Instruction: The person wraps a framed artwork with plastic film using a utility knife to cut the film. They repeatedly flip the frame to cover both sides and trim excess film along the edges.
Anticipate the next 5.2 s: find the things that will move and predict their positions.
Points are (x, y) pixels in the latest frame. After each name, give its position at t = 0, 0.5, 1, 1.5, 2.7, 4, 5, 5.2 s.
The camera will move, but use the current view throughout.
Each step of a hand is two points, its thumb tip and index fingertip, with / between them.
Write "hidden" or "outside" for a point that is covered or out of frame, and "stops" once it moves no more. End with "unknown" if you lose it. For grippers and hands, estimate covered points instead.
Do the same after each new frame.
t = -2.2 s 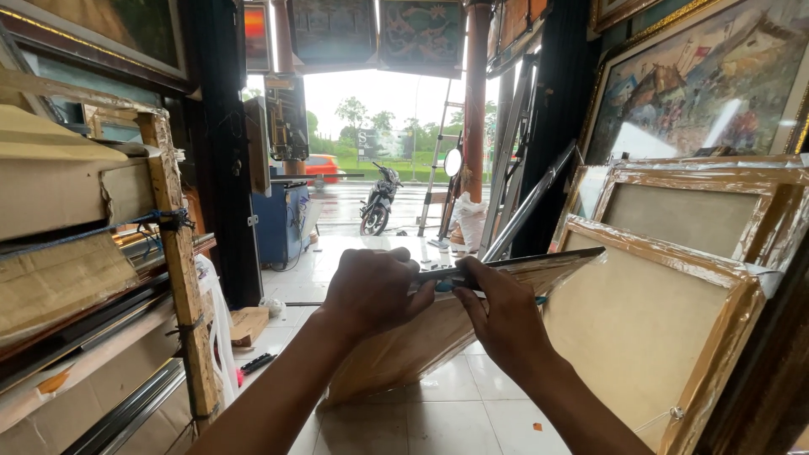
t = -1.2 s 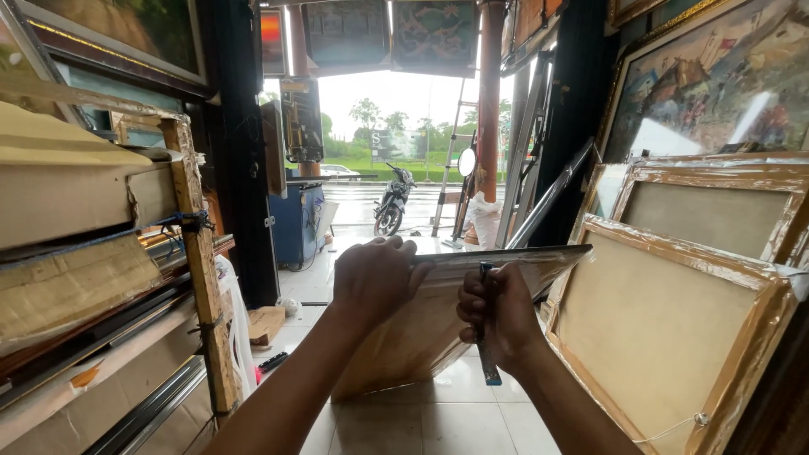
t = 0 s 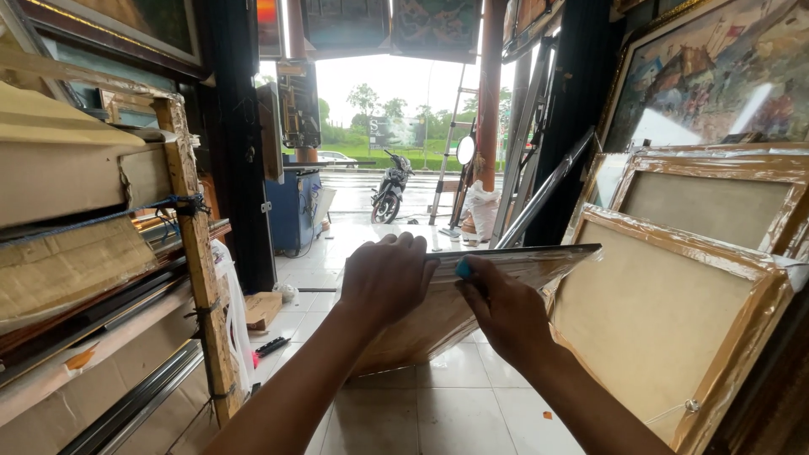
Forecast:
plastic-wrapped framed flower painting: (439, 307) (435, 307) (436, 307) (441, 311) (421, 412) (434, 423) (434, 439) (432, 434)
metal stapler with teal tips: (478, 277) (469, 272) (487, 273) (483, 291) outside hidden outside outside
left hand: (433, 263)/(411, 263) (430, 264)/(408, 266) (438, 283)/(407, 268) (417, 305)/(410, 289) outside outside outside outside
right hand: (462, 283)/(465, 265) (453, 280)/(462, 273) (449, 278)/(452, 256) (461, 306)/(470, 282) outside outside outside outside

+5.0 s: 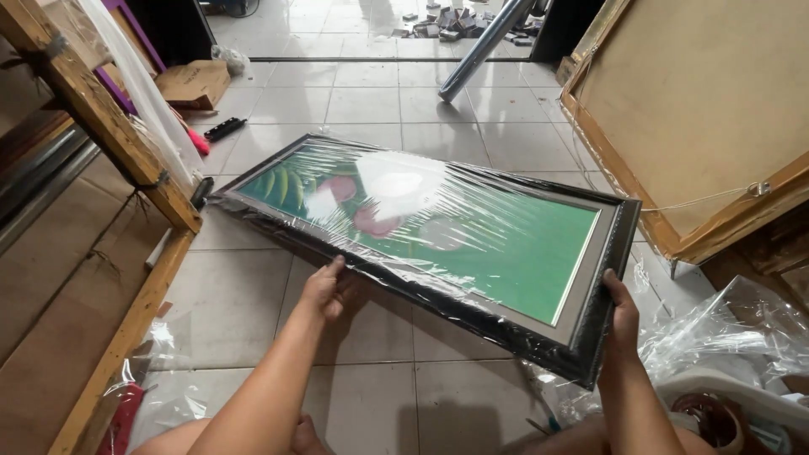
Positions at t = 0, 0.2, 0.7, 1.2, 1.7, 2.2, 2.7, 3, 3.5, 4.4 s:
plastic-wrapped framed flower painting: (423, 227) (421, 223) (419, 242) (400, 241) (393, 247) (391, 244) (398, 252) (401, 249) (403, 249) (395, 247)
left hand: (344, 254)/(343, 258) (366, 249)/(359, 253) (438, 287)/(438, 298) (363, 279)/(369, 293) (352, 292)/(365, 306) (346, 281)/(356, 294) (382, 297)/(372, 310) (397, 313)/(381, 310) (408, 301)/(418, 304) (397, 281)/(421, 303)
right hand: (607, 281)/(596, 283) (605, 285)/(597, 277) (561, 299)/(552, 308) (534, 274)/(527, 281) (496, 297)/(491, 302) (493, 292)/(480, 304) (480, 297)/(479, 307) (457, 299)/(452, 304) (464, 291)/(461, 294) (483, 289)/(486, 295)

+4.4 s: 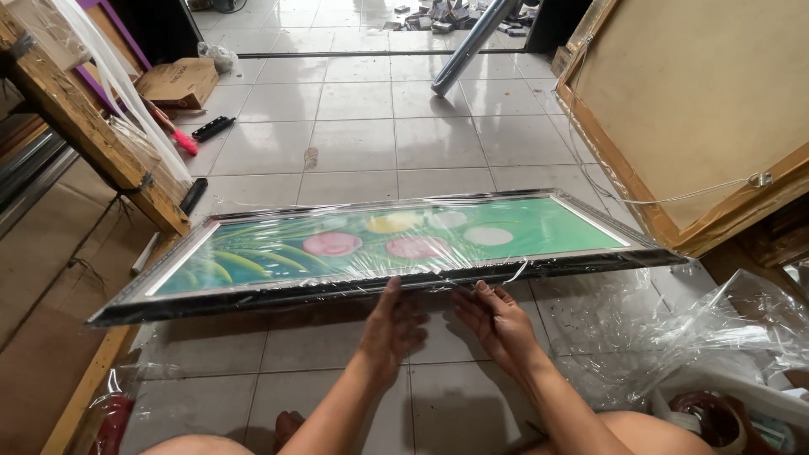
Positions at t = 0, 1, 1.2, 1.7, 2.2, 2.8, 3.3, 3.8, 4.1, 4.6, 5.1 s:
plastic-wrapped framed flower painting: (392, 245) (387, 248) (388, 248) (384, 249) (390, 237) (422, 250) (420, 229) (422, 224) (421, 228) stops
left hand: (394, 280)/(419, 302) (433, 302)/(427, 311) (434, 300)/(430, 310) (434, 297)/(433, 307) (433, 286)/(427, 282) (458, 187)/(457, 170) (453, 146)/(454, 138) (459, 144)/(459, 137) (449, 164)/(446, 165) (470, 166)/(449, 160) (465, 165)/(467, 156)
right hand: (482, 286)/(485, 292) (486, 294)/(476, 310) (479, 287)/(473, 307) (466, 299)/(461, 286) (479, 240)/(469, 236) (509, 174)/(500, 170) (507, 144)/(504, 142) (514, 145)/(511, 143) (517, 176)/(506, 171) (489, 172)/(511, 161) (494, 172)/(490, 156)

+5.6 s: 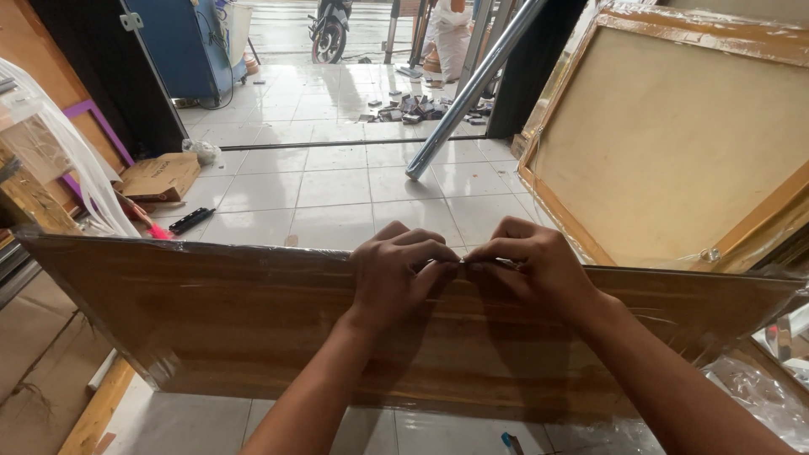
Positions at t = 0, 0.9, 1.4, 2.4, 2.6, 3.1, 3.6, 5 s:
plastic-wrapped framed flower painting: (402, 335) (399, 345) (392, 331) (384, 345) (383, 348) (372, 345) stops
metal stapler with teal tips: (513, 445) (513, 445) (513, 445) (517, 370) (534, 349) (542, 364) (527, 282) (526, 289)
left hand: (449, 261)/(450, 260) (456, 255)/(433, 272) (459, 255)/(439, 256) (470, 265)/(435, 280) (467, 264)/(442, 281) (464, 269)/(444, 278) (464, 269)/(449, 274) (464, 284)/(438, 275)
right hand: (480, 264)/(472, 262) (477, 283)/(472, 276) (490, 394)/(493, 388) (493, 333)/(482, 331) (536, 286)/(511, 288) (542, 268)/(548, 301) (492, 284)/(501, 273) (486, 283)/(484, 259)

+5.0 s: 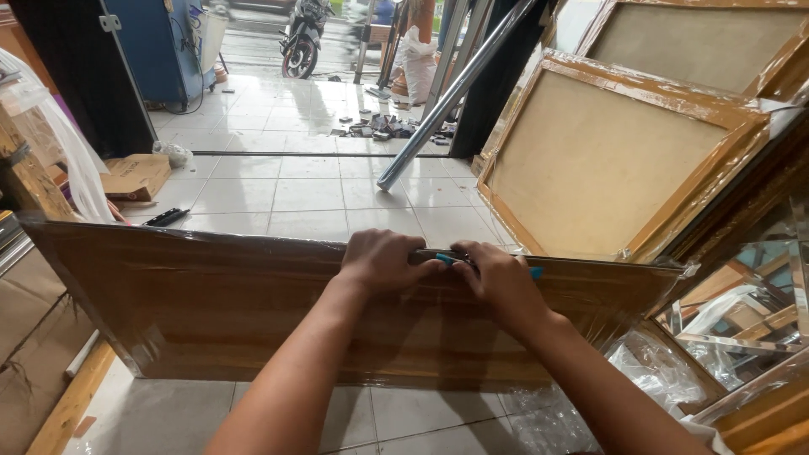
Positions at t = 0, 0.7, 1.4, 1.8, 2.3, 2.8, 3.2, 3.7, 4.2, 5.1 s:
plastic-wrapped framed flower painting: (358, 317) (358, 318) (358, 317) (360, 317) (360, 317) (360, 318) (358, 318) (360, 318) (364, 309) (381, 314)
metal stapler with teal tips: (487, 265) (477, 308) (465, 262) (484, 265) (483, 265) (477, 267) (480, 267) (479, 263) (492, 372) (518, 411)
left hand: (438, 264)/(416, 260) (434, 243)/(415, 259) (435, 245)/(419, 258) (437, 262)/(420, 258) (439, 269)/(420, 258) (437, 265)/(420, 258) (437, 261)/(419, 258) (440, 259)/(418, 258) (424, 269)/(412, 241) (426, 274)/(407, 249)
right hand: (455, 263)/(453, 246) (467, 240)/(472, 272) (458, 268)/(467, 265) (456, 274)/(451, 261) (458, 275)/(454, 261) (458, 273)/(453, 264) (456, 271)/(455, 260) (455, 268)/(457, 257) (473, 361)/(464, 347) (515, 288)/(520, 281)

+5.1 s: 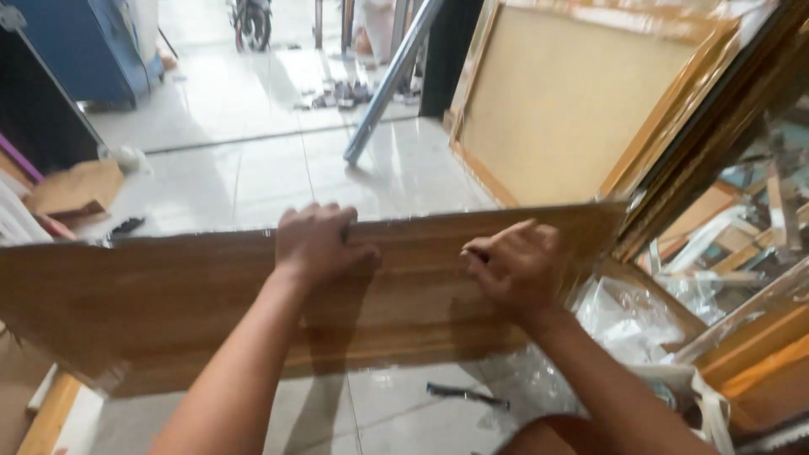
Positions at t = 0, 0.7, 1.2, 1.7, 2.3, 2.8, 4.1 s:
plastic-wrapped framed flower painting: (331, 303) (349, 315) (356, 310) (359, 389) (332, 453) outside outside
left hand: (374, 254)/(352, 230) (456, 242)/(454, 237) (444, 260)/(436, 237) (364, 412)/(368, 381) outside outside outside
right hand: (467, 256)/(470, 248) (487, 224)/(477, 227) (491, 232)/(488, 229) (529, 382)/(507, 350) outside outside outside

